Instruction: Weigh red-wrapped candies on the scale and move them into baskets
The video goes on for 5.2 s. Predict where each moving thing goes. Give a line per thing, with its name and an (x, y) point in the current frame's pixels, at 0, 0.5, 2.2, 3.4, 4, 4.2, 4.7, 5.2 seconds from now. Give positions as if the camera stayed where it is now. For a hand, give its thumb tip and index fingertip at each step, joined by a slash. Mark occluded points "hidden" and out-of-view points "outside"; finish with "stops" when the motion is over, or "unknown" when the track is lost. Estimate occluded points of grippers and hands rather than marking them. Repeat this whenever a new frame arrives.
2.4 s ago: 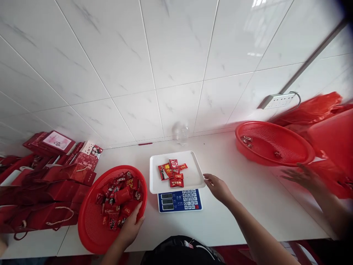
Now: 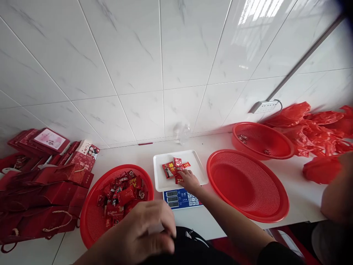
handful of red candies: (180, 177) (205, 172) hidden hidden hidden hidden hidden hidden
red candy with gold edge: hidden hidden hidden hidden (120, 188) (141, 179) (165, 172) (166, 186)
red candy packet with black and white print: hidden hidden hidden hidden (124, 205) (147, 197) (187, 183) (187, 175)
left hand: (175, 238)/(172, 242) (156, 201)/(157, 205) (140, 217)/(140, 200) (126, 213)/(117, 201) (120, 187)/(120, 187) (141, 178)/(140, 176) (164, 168)/(161, 162) (165, 185)/(164, 181)
right hand: (180, 182)/(177, 173) (205, 173)/(203, 170) (214, 182)/(217, 176) (198, 179)/(193, 177) (194, 182)/(191, 179) (170, 194)/(166, 192) (189, 187)/(189, 189) (187, 178)/(187, 178)

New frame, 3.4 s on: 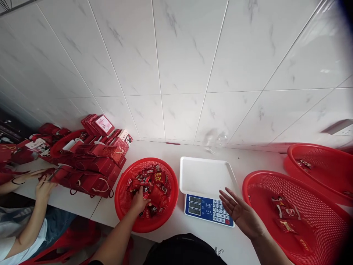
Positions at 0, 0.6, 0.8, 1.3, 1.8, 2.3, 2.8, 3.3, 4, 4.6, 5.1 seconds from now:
red candy with gold edge: hidden (148, 176) (168, 173) (192, 175) (190, 189) (200, 181) stops
red candy packet with black and white print: hidden (151, 191) (174, 191) (218, 192) (219, 183) (223, 193) (177, 199) hidden hidden hidden hidden
small dark red candy: hidden hidden hidden hidden hidden hidden hidden hidden (151, 178) (200, 168) (198, 167)
left hand: (149, 199)/(142, 186) (151, 174)/(149, 174) (171, 171)/(169, 169) (194, 169)/(190, 163) (192, 186)/(190, 182) (182, 175)/(182, 169) (147, 198)/(146, 196) (163, 201)/(156, 185) (158, 179)/(157, 176) (205, 171)/(200, 162) (216, 194)/(214, 188)
right hand: (233, 193)/(226, 188) (228, 194)/(223, 190) (199, 196)/(194, 193) (220, 196)/(219, 199) (219, 186)/(218, 187) (226, 196)/(225, 198) (186, 205)/(181, 196) outside/(310, 169) (248, 197)/(239, 190) (245, 207)/(236, 200) (221, 200)/(216, 196)

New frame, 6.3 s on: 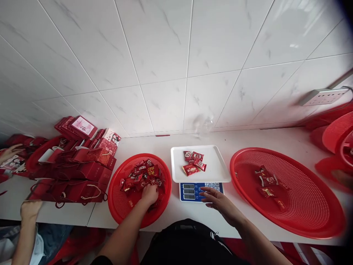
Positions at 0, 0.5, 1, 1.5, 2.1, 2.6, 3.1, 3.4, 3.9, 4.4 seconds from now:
small red candy: hidden hidden (168, 182) (194, 200) (198, 198) (196, 193) (203, 192) (200, 188) (201, 170) hidden
left hand: (157, 192)/(158, 190) (144, 180)/(146, 175) (166, 185)/(166, 177) (198, 211)/(197, 205) (142, 205)/(142, 200) (143, 197)/(141, 195) (198, 170)/(194, 163) (198, 183)/(197, 181) (162, 189)/(153, 178) (172, 197)/(167, 182)
right hand: (203, 192)/(200, 190) (208, 193)/(204, 189) (332, 186)/(296, 170) (195, 206)/(195, 210) (201, 197)/(200, 201) (199, 193)/(197, 195) (206, 193)/(204, 195) (202, 191)/(198, 192) (200, 176)/(196, 168) (184, 169)/(187, 155)

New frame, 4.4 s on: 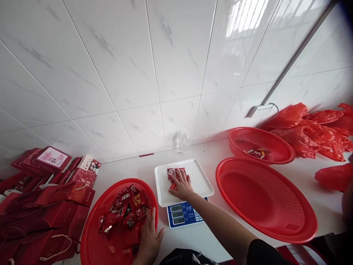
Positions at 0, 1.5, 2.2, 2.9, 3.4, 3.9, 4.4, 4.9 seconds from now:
bunch of red-wrapped candies: (177, 177) (237, 197) stops
red candy packet with gold lettering: hidden hidden (131, 209) (131, 209) (131, 209) (130, 203) (175, 190) (188, 176)
bunch of small red candies: hidden hidden hidden hidden hidden hidden (157, 204) (172, 203)
left hand: (160, 228)/(153, 210) (151, 219)/(147, 208) (125, 216)/(115, 207) (123, 221)/(116, 217) (143, 215)/(138, 204) (135, 210)/(131, 203) (162, 205)/(160, 201) (178, 215)/(177, 201)
right hand: (169, 190)/(171, 174) (204, 178)/(205, 170) (225, 187)/(229, 178) (198, 202)/(196, 197) (196, 209)/(194, 205) (188, 211)/(186, 208) (177, 191)/(177, 191) (178, 206)/(173, 205)

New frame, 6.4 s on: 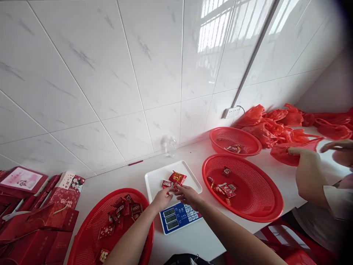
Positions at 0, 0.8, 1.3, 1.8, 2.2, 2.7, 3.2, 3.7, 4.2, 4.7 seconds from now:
red floral candy packet: hidden hidden hidden hidden (110, 225) (117, 226) (111, 219) (113, 218) (153, 196) (187, 195)
bunch of red candy packets: hidden hidden hidden hidden hidden hidden (116, 233) (119, 233) (149, 215) (162, 209)
left hand: (173, 196)/(176, 189) (146, 249)/(150, 216) (133, 253)/(128, 234) (129, 260)/(130, 252) (135, 258)/(133, 253) (119, 231)/(118, 229) (116, 226)/(117, 221) (120, 226)/(122, 220) (153, 204)/(154, 199) (162, 203)/(161, 202)
right hand: (177, 184)/(176, 190) (181, 196)/(178, 187) (175, 210)/(168, 205) (179, 220)/(175, 218) (210, 175)/(213, 184) (197, 182)/(198, 186) (214, 184)/(219, 194) (254, 172)/(261, 185) (155, 186)/(155, 179) (184, 189)/(184, 194)

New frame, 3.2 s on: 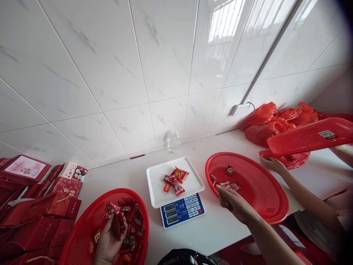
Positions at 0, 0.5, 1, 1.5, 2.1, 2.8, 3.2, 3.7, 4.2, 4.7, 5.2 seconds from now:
red floral candy packet: (112, 211) (114, 210) (155, 192) (189, 192) (188, 184) (188, 183) (179, 183) (179, 183) (179, 183) (179, 183) (183, 180)
bunch of red candy packets: (117, 225) (119, 225) (151, 211) (163, 205) (171, 196) (169, 202) (164, 210) (167, 221) (152, 219) (154, 218) (164, 216)
left hand: (117, 217)/(118, 213) (121, 218)/(123, 213) (155, 201)/(156, 195) (163, 199)/(163, 197) (170, 194)/(168, 189) (171, 200)/(168, 197) (165, 210)/(163, 205) (166, 212)/(168, 216) (152, 214)/(153, 217) (154, 216)/(156, 217) (166, 214)/(168, 214)
right hand: (219, 184)/(224, 194) (265, 175)/(271, 188) (158, 183)/(158, 176) (186, 186)/(186, 191) (192, 163)/(187, 160) (185, 190)/(183, 186) (168, 199)/(167, 198) (171, 212)/(172, 213) (176, 191)/(170, 187) (173, 194)/(169, 189) (178, 188)/(179, 178)

